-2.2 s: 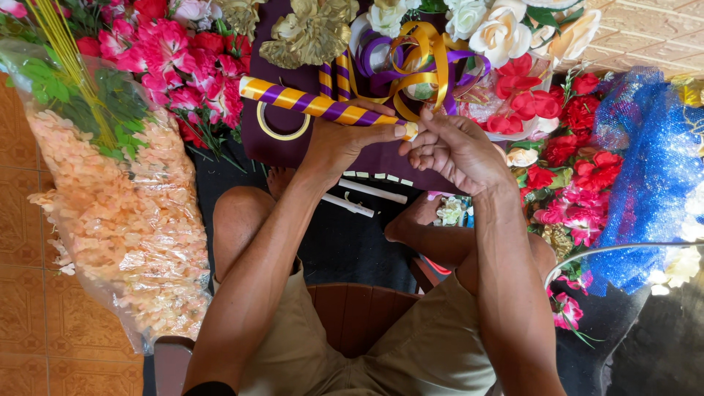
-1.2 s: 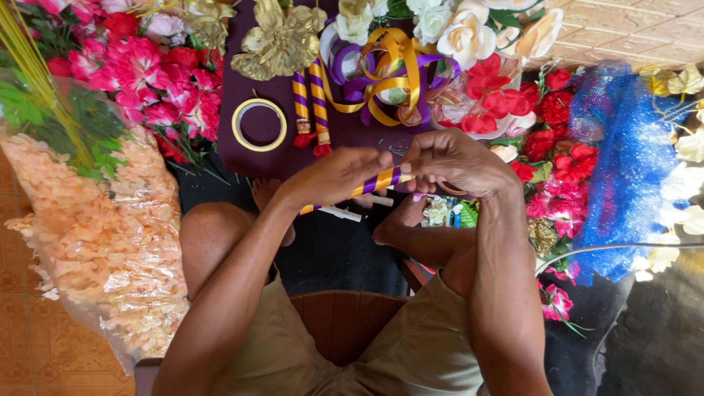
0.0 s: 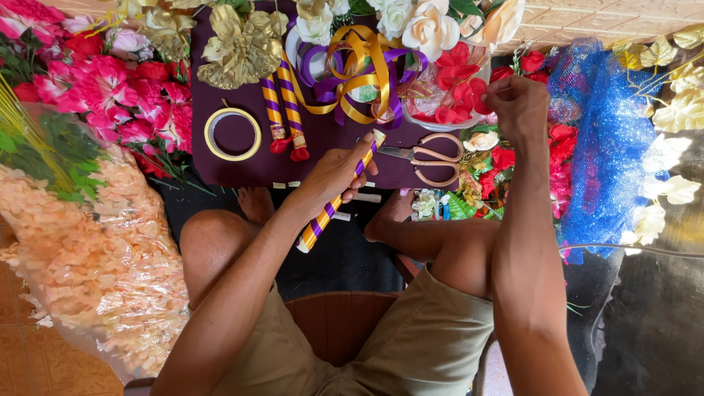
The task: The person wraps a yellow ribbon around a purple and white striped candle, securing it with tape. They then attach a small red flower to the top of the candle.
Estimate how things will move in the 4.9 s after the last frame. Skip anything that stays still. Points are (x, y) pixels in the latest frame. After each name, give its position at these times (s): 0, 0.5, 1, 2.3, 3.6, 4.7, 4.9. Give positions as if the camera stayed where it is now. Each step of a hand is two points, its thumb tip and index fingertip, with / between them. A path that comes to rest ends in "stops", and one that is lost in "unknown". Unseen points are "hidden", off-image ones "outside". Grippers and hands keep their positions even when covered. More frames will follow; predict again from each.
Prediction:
purple and yellow striped candle: (341, 191) (360, 187) (360, 183) (294, 161) (315, 160) (315, 160) (318, 171)
small red fabric flower: (472, 96) (473, 115) (402, 145) (450, 70) stops
glittery gold-edged ribbon strip: hidden hidden hidden hidden (373, 103) (365, 113) (358, 121)
left hand: (373, 133)/(372, 177) (370, 127)/(374, 182) (359, 126)/(380, 189) (289, 90)/(308, 134) (355, 126)/(346, 121) (324, 109)/(347, 134) (342, 115)/(348, 126)
right hand: (483, 95)/(485, 95) (482, 109)/(471, 78) (412, 139)/(398, 116) (457, 77)/(462, 72) (403, 106)/(400, 106) (379, 120)/(373, 116) (367, 121)/(364, 121)

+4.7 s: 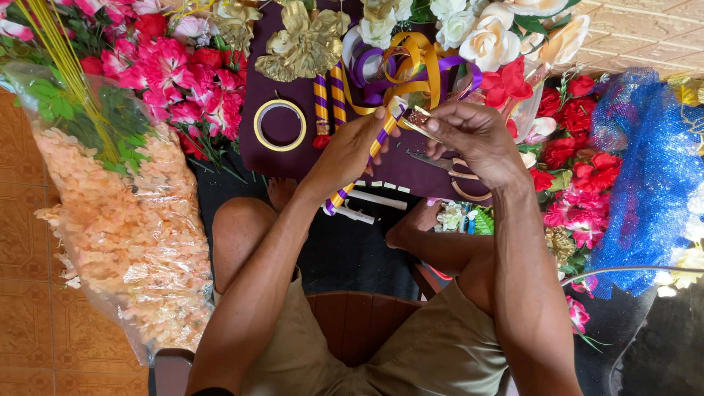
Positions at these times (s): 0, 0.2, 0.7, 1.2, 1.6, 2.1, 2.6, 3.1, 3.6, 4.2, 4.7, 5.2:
purple and yellow striped candle: (364, 157) (364, 169) (375, 136) (378, 140) (380, 144) (378, 142) (335, 180) (339, 194) (339, 196) (341, 189) (354, 192) (352, 190)
glittery gold-edged ribbon strip: (417, 118) (410, 124) (411, 122) (408, 128) (408, 123) (402, 120) (383, 136) (371, 149) (372, 152) (383, 131) (388, 135) (389, 131)
left hand: (382, 109)/(397, 136) (398, 116)/(399, 128) (404, 113)/(403, 136) (403, 126)/(401, 141) (408, 130)/(398, 148) (400, 129)/(392, 148) (370, 124)/(368, 148) (363, 141)/(360, 159) (367, 146)/(360, 166) (365, 115)/(377, 144) (349, 144)/(381, 154) (372, 142)/(386, 155)
right hand: (431, 126)/(424, 121) (419, 125)/(416, 125) (415, 120)/(412, 120) (410, 125)/(404, 107) (414, 121)/(408, 109) (404, 115)/(402, 109) (408, 193)/(407, 189) (373, 186)/(383, 179) (387, 190)/(384, 186) (398, 156)/(398, 150) (386, 165)/(386, 165) (382, 160)/(383, 155)

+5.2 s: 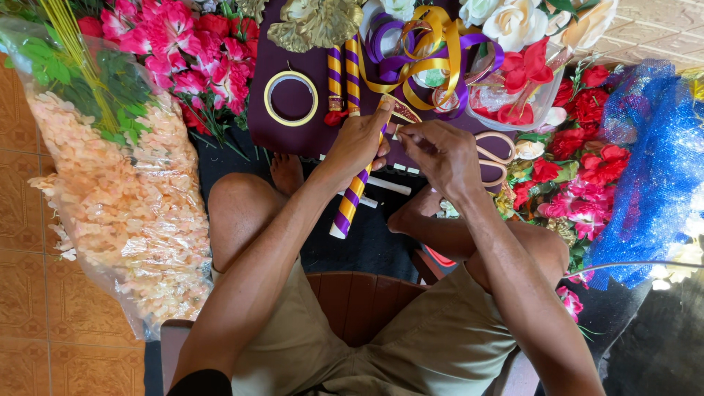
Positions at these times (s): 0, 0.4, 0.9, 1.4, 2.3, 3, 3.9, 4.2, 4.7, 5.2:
purple and yellow striped candle: (362, 169) (363, 170) (374, 171) (365, 180) (380, 182) (383, 166) (388, 167) (377, 184) (375, 173) (379, 176)
glittery gold-edged ribbon strip: (404, 110) (405, 109) (419, 169) (415, 180) (426, 182) (431, 162) (436, 172) (439, 164) (434, 135) (430, 122)
left hand: (386, 120)/(399, 136) (398, 117)/(402, 138) (413, 156)/(401, 179) (412, 169)/(397, 187) (426, 154)/(407, 186) (426, 129)/(412, 164) (441, 148)/(413, 179) (437, 131)/(414, 173) (426, 112)/(412, 158) (416, 96)/(411, 149)
right hand: (398, 139)/(399, 133) (400, 135)/(401, 131) (428, 155)/(425, 153) (423, 167)/(420, 162) (425, 168)/(427, 141) (423, 150)/(417, 133) (434, 159)/(428, 148) (431, 150)/(424, 129) (436, 148)/(435, 157) (438, 125)/(445, 151)

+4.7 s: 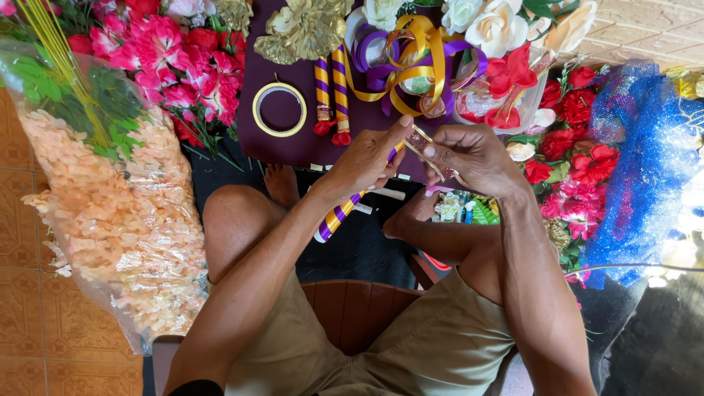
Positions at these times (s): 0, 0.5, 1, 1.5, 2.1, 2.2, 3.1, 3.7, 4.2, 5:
purple and yellow striped candle: (364, 183) (366, 186) (372, 188) (385, 195) (383, 200) (383, 201) (394, 201) (396, 186) (396, 195) (396, 192)
glittery gold-edged ribbon strip: (420, 143) (415, 130) (422, 131) (426, 136) (422, 136) (422, 136) (437, 141) (432, 132) (430, 138) (432, 140)
left hand: (411, 121)/(400, 167) (400, 106)/(398, 158) (398, 103)/(398, 155) (415, 122)/(413, 173) (406, 118)/(405, 168) (407, 120)/(407, 167) (431, 127)/(423, 186) (426, 125)/(417, 178) (414, 124)/(406, 176) (421, 126)/(407, 177)
right hand: (424, 155)/(423, 164) (424, 133)/(433, 158) (431, 118)/(419, 144) (442, 102)/(430, 148) (438, 96)/(410, 119) (437, 93)/(407, 125) (459, 102)/(425, 132) (448, 97)/(427, 132) (446, 98)/(432, 138) (448, 101)/(431, 136)

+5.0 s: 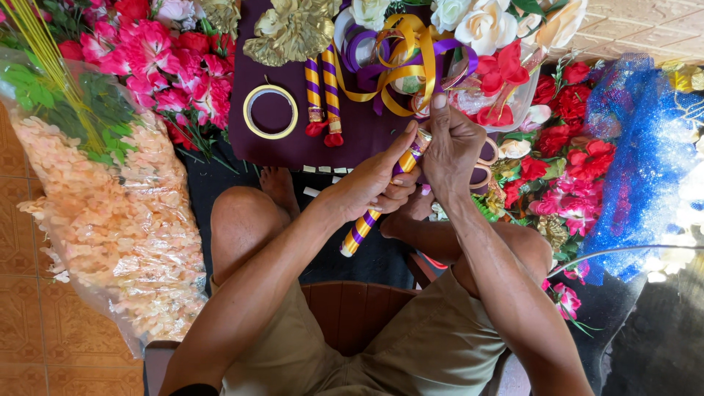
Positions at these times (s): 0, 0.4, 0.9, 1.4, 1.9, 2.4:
purple and yellow striped candle: (386, 194) (390, 188) (402, 158) (376, 185) stops
glittery gold-edged ribbon strip: (421, 140) (427, 136) (425, 133) (409, 124) (395, 114) (390, 113)
left hand: (409, 126)/(397, 178) (419, 126)/(415, 182) (422, 138)/(413, 143) (390, 112)/(407, 145) (378, 103)/(394, 139) (373, 102)/(395, 137)
right hand: (437, 100)/(422, 136) (446, 95)/(425, 135) (442, 94)/(419, 133) (437, 92)/(413, 108) (413, 101)/(400, 129) (402, 102)/(396, 133)

